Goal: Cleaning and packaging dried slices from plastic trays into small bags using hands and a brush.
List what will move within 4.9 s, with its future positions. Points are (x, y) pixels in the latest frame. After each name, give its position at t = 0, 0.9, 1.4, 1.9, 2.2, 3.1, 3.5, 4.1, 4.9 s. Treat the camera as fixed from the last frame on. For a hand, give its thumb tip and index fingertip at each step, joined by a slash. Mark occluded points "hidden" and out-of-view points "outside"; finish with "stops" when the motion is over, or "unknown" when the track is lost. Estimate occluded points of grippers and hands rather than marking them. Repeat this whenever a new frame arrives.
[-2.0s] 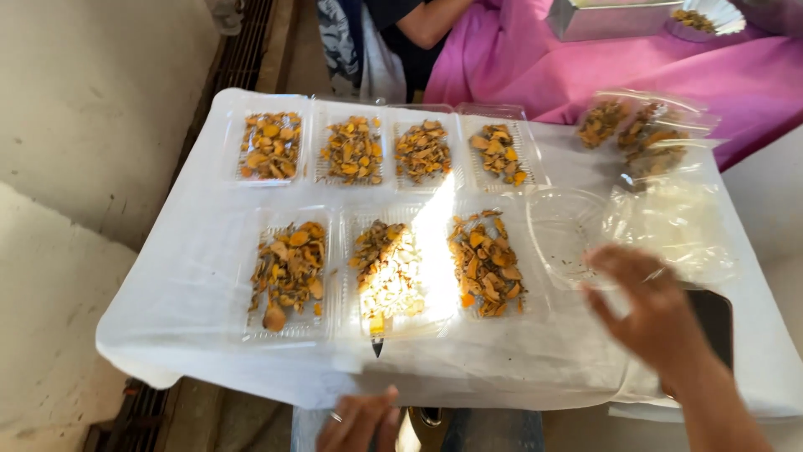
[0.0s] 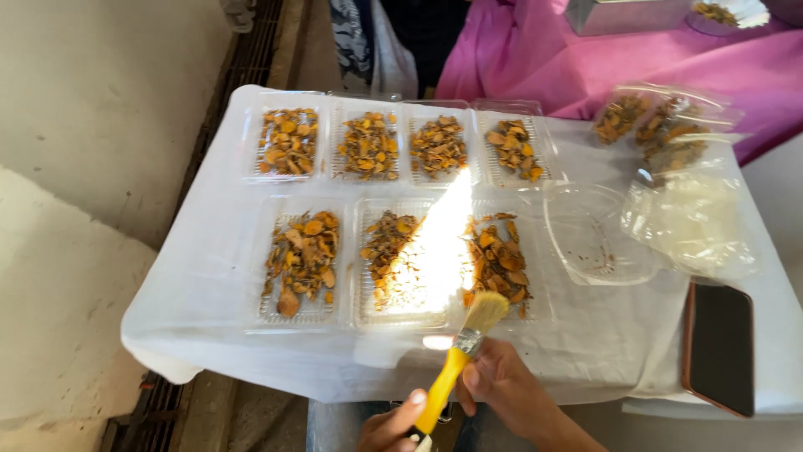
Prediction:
yellow-handled paintbrush: (454, 364) (416, 340) (479, 313) (481, 318) (442, 298) (420, 282) (406, 303) (464, 308) (444, 309)
small dried orange-brown slice: hidden hidden (544, 264) (543, 261) (541, 275) (604, 263) (595, 259) stops
left hand: (423, 430)/(431, 400) (422, 361)/(416, 341) (487, 324)/(490, 310) (503, 325)/(499, 307) (450, 305)/(457, 289) (425, 279)/(443, 293) (410, 306)/(433, 319) (477, 314)/(478, 300) (455, 317)/(461, 294)
right hand: (469, 363)/(448, 357) (501, 271)/(502, 259) (551, 267)/(545, 267) (552, 265)/(551, 266) (540, 284)/(540, 277) (578, 261)/(601, 248) (502, 294)/(501, 273) (516, 277)/(511, 277) (533, 268)/(530, 262)

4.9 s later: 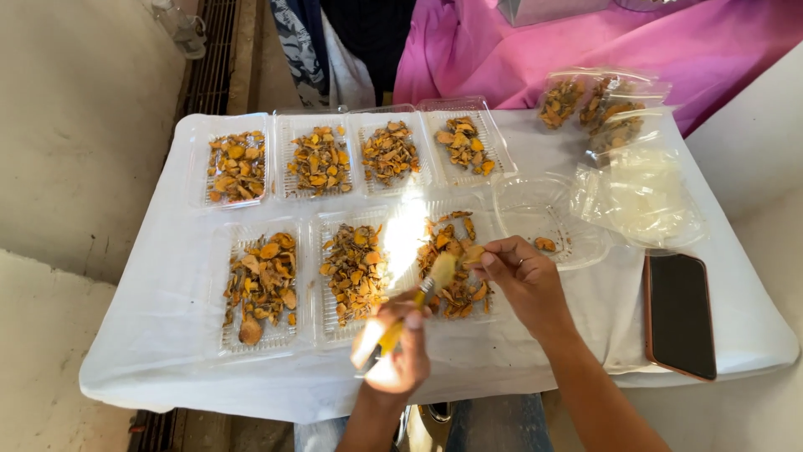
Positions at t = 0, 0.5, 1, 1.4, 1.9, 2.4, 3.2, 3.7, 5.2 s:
yellow-handled paintbrush: (408, 314) (396, 270) (365, 293) (346, 312) (422, 298) (434, 304) (392, 279) (389, 283) (395, 324)
dried tan slice: (473, 255) (477, 257) (542, 246) (551, 243) (551, 243) (551, 243) hidden hidden hidden
round dried orange slice: hidden hidden hidden hidden (470, 258) (471, 250) (515, 223) (550, 241) (550, 241)
left hand: (412, 321)/(416, 298) (383, 266)/(408, 278) (355, 293)/(362, 285) (340, 313)/(346, 306) (423, 310)/(421, 293) (439, 314)/(436, 297) (384, 283)/(404, 289) (387, 290)/(389, 283) (400, 330)/(397, 314)
right hand: (486, 262)/(484, 256) (485, 257)/(479, 250) (542, 245)/(550, 228) (457, 252)/(451, 241) (475, 254)/(466, 248) (476, 257)/(472, 242) (528, 229)/(528, 220) (487, 272)/(485, 266) (476, 256)/(467, 258)

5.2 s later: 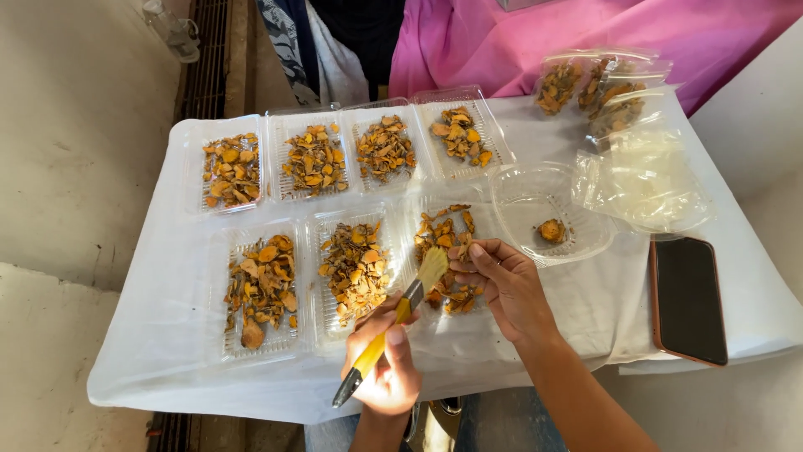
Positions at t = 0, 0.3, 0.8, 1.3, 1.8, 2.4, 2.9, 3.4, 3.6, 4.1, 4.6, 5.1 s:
yellow-handled paintbrush: (393, 325) (417, 321) (406, 304) (412, 314) (440, 315) (374, 318) (358, 325) (416, 319) (411, 322) (391, 281) (365, 282) (350, 296)
long dried orange-brown slice: (459, 254) (456, 249) (452, 241) (453, 243) (454, 242) (531, 218) stops
dried orange-brown slice: hidden hidden hidden hidden hidden hidden hidden (465, 260) (466, 250) (470, 281) (542, 236) (551, 229)
left hand: (397, 331)/(394, 315) (421, 329)/(419, 316) (413, 313)/(407, 298) (423, 321)/(417, 302) (443, 324)/(439, 306) (376, 335)/(363, 318) (358, 345)/(357, 334) (420, 330)/(424, 317) (418, 329)/(416, 320) (379, 272)/(404, 286) (369, 281)/(375, 283) (349, 302)/(345, 291)
right hand: (474, 251)/(465, 253) (471, 251)/(466, 247) (477, 242)/(470, 245) (480, 243)/(473, 249) (480, 246)/(477, 254) (567, 203)/(574, 206) (445, 275)/(457, 273) (470, 255)/(468, 261) (481, 252)/(475, 255) (460, 291)/(461, 292) (531, 229)/(546, 229) (455, 263)/(461, 263)

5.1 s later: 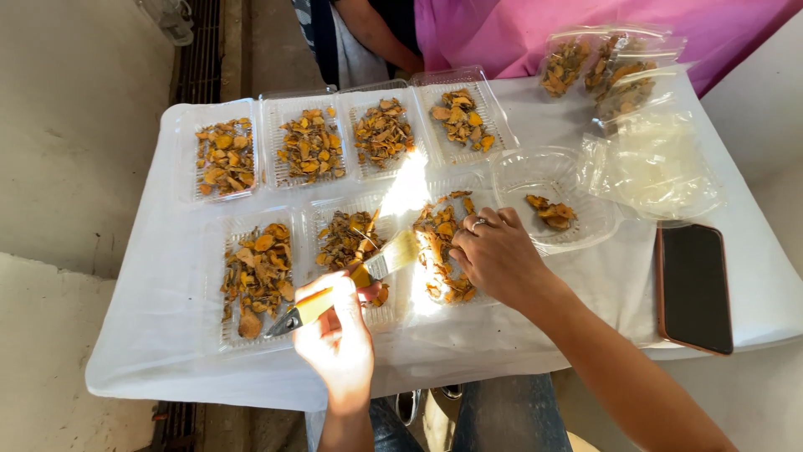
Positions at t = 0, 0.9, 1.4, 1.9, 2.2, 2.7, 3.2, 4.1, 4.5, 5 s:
yellow-handled paintbrush: (349, 282) (418, 287) (406, 286) (388, 286) (380, 294) (369, 301) (407, 304) (397, 304) (402, 289) (398, 284)
thin dried brown slice: hidden (475, 233) (451, 234) (555, 194) hidden hidden hidden hidden hidden hidden
dried orange slice: hidden hidden hidden hidden hidden (456, 254) (471, 246) (463, 243) (463, 243) (473, 244)
left hand: (348, 289)/(344, 278) (418, 299)/(418, 286) (415, 296)/(415, 280) (393, 295)/(389, 280) (386, 302)/(377, 284) (374, 309)/(369, 293) (411, 313)/(412, 300) (398, 315)/(396, 294) (408, 299)/(406, 281) (403, 289)/(407, 280)
right hand: (457, 248)/(463, 249) (473, 234)/(467, 230) (458, 237)/(453, 235) (554, 204)/(556, 199) (470, 270)/(470, 256) (459, 261)/(454, 256) (484, 240)/(471, 235) (477, 252)/(467, 244) (471, 259)/(477, 240) (486, 256)/(492, 226)

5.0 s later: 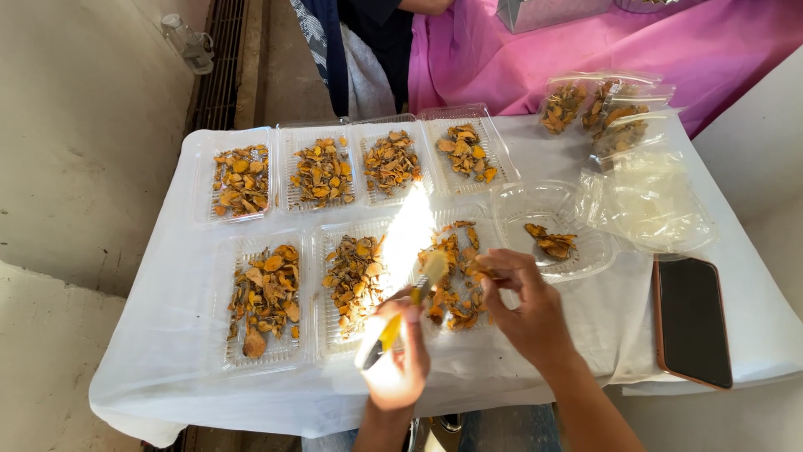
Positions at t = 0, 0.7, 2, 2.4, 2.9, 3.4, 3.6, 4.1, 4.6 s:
yellow-handled paintbrush: (404, 309) (365, 329) (398, 303) (413, 307) (418, 307) (432, 304) (416, 303) (388, 313) (371, 326)
dried orange slice: (476, 271) (563, 253) (563, 253) (563, 253) (563, 253) (563, 253) (563, 253) hidden hidden
round dried orange slice: hidden hidden (469, 257) (473, 263) (473, 263) (476, 262) (466, 268) (536, 242) (535, 244)
left hand: (408, 314)/(412, 305) (365, 339)/(359, 322) (401, 309)/(400, 298) (411, 313)/(412, 303) (416, 313)/(415, 301) (430, 318)/(428, 304) (421, 313)/(416, 296) (388, 321)/(381, 305) (376, 332)/(370, 317)
right hand: (489, 284)/(495, 255) (452, 260)/(444, 249) (475, 268)/(467, 254) (479, 269)/(472, 257) (481, 271)/(470, 254) (473, 280)/(478, 252) (470, 286)/(473, 259) (517, 261)/(523, 241) (446, 298)/(446, 301)

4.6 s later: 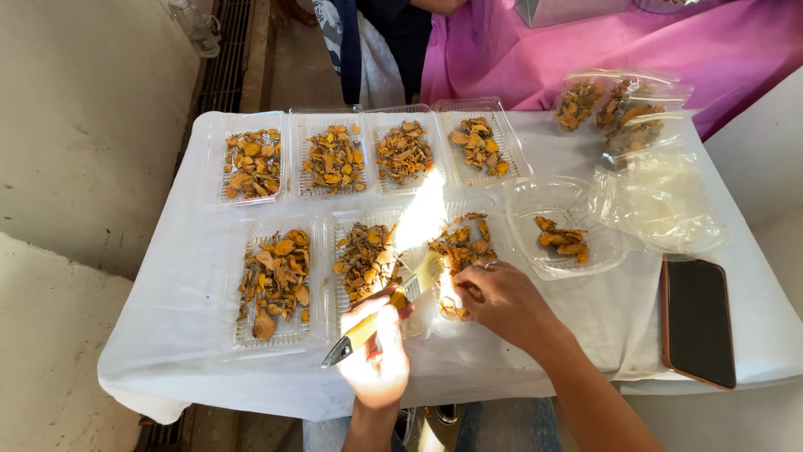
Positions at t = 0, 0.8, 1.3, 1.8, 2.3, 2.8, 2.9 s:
yellow-handled paintbrush: (386, 310) (429, 312) (411, 306) (404, 309) (405, 308) (404, 304) (422, 302)
small dried brown slice: hidden (485, 260) (577, 230) hidden hidden hidden hidden
left hand: (391, 317)/(386, 302) (435, 315)/(435, 305) (416, 310)/(411, 299) (408, 311)/(404, 299) (407, 314)/(402, 301) (402, 314)/(397, 304) (426, 308)/(426, 295)
right hand: (458, 288)/(457, 291) (492, 270)/(492, 248) (584, 238)/(582, 231) (458, 281)/(460, 272) (455, 294)/(461, 283) (495, 274)/(485, 254) (501, 267)/(491, 250)

